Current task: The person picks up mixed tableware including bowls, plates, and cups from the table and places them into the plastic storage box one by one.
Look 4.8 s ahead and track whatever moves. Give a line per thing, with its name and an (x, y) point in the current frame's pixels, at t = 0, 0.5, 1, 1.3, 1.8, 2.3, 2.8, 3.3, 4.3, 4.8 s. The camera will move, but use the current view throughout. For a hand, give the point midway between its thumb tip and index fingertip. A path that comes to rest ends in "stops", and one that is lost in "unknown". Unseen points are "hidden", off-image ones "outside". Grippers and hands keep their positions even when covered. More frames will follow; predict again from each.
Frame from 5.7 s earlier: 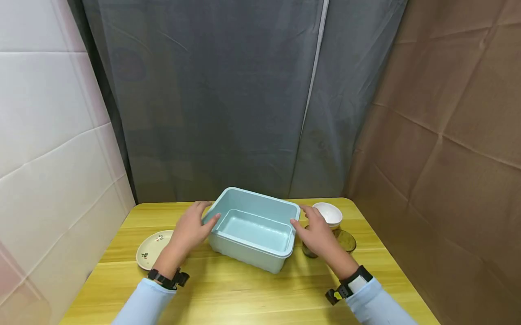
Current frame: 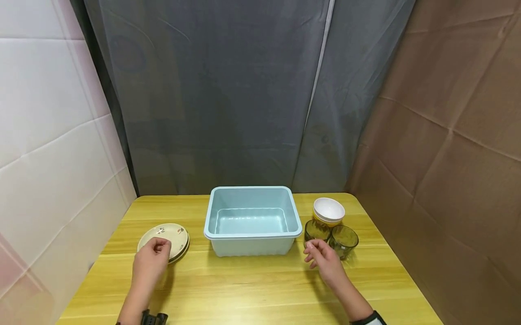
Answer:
cream floral plate: (165, 239) (165, 239) (164, 243) (163, 243) (158, 243) (153, 245) (156, 247) (169, 253) (217, 261) (238, 259)
left hand: (174, 244) (143, 238) (147, 246) (145, 245) (141, 240) (137, 241) (142, 238) (160, 241) (209, 242) (228, 241)
right hand: (312, 245) (310, 248) (310, 254) (310, 256) (309, 260) (312, 257) (313, 253) (311, 250) (293, 250) (284, 245)

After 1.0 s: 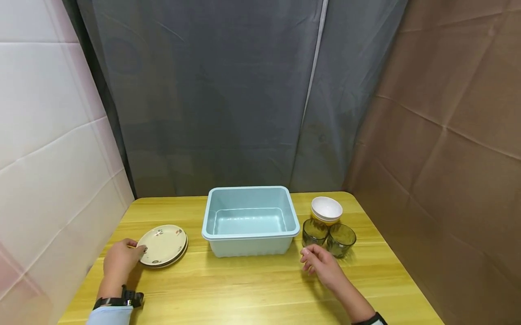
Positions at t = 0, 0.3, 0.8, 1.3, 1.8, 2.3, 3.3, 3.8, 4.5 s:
cream floral plate: (162, 245) (162, 245) (156, 245) (151, 247) (154, 248) (167, 254) (216, 261) (236, 259) (252, 254)
left hand: (145, 248) (143, 247) (139, 242) (135, 243) (140, 240) (158, 243) (207, 243) (226, 241) (238, 240)
right hand: (308, 253) (308, 255) (307, 259) (310, 256) (311, 252) (309, 249) (291, 249) (282, 244) (278, 244)

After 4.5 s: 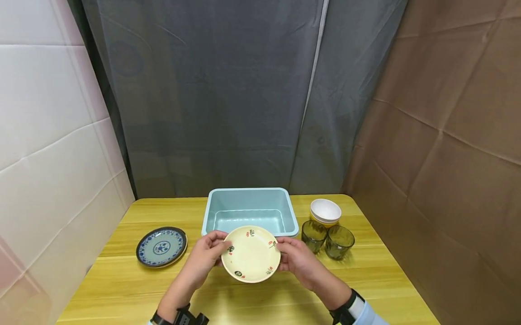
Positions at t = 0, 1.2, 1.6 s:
cream floral plate: (251, 254) (257, 249) (265, 235)
left hand: (237, 240) (214, 239) (198, 242)
right hand: (277, 245) (284, 243) (291, 230)

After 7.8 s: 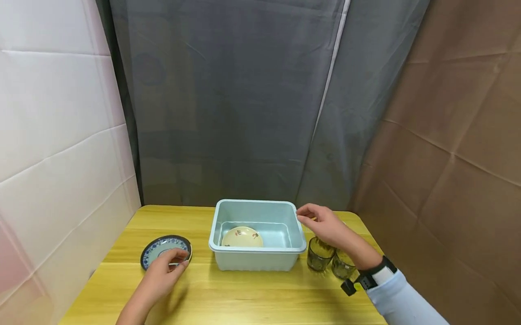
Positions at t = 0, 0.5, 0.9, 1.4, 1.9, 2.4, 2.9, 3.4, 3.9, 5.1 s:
left hand: (194, 258) (195, 258) (198, 262) (198, 265) (200, 265) (174, 251) (145, 250) (150, 253) (146, 253) (137, 249)
right hand: (302, 217) (326, 243) (322, 257) (318, 266) (317, 271) (315, 273) (317, 275) (317, 279) stops

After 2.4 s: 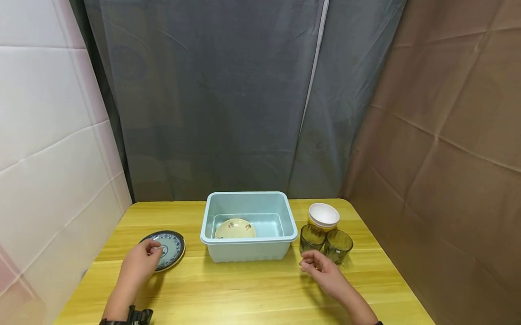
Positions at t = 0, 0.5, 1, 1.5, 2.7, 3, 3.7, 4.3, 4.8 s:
blue patterned plate with dark rim: (162, 249) (162, 249) (159, 250) (158, 250) (149, 251) (149, 246) (186, 241) (226, 250) (254, 264)
left hand: (166, 247) (138, 247) (143, 250) (139, 250) (130, 247) (135, 239) (171, 230) (211, 238) (237, 248)
right hand: (307, 261) (310, 263) (310, 267) (310, 269) (312, 267) (318, 257) (315, 251) (300, 250) (288, 251)

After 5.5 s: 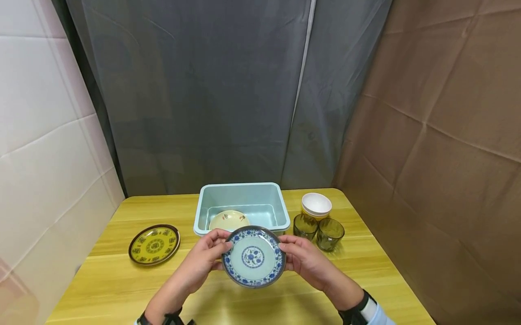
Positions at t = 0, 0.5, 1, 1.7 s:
blue patterned plate with dark rim: (253, 256) (253, 257) (257, 250) (268, 232)
left hand: (239, 241) (237, 241) (210, 240) (181, 242)
right hand: (280, 245) (279, 246) (284, 241) (294, 228)

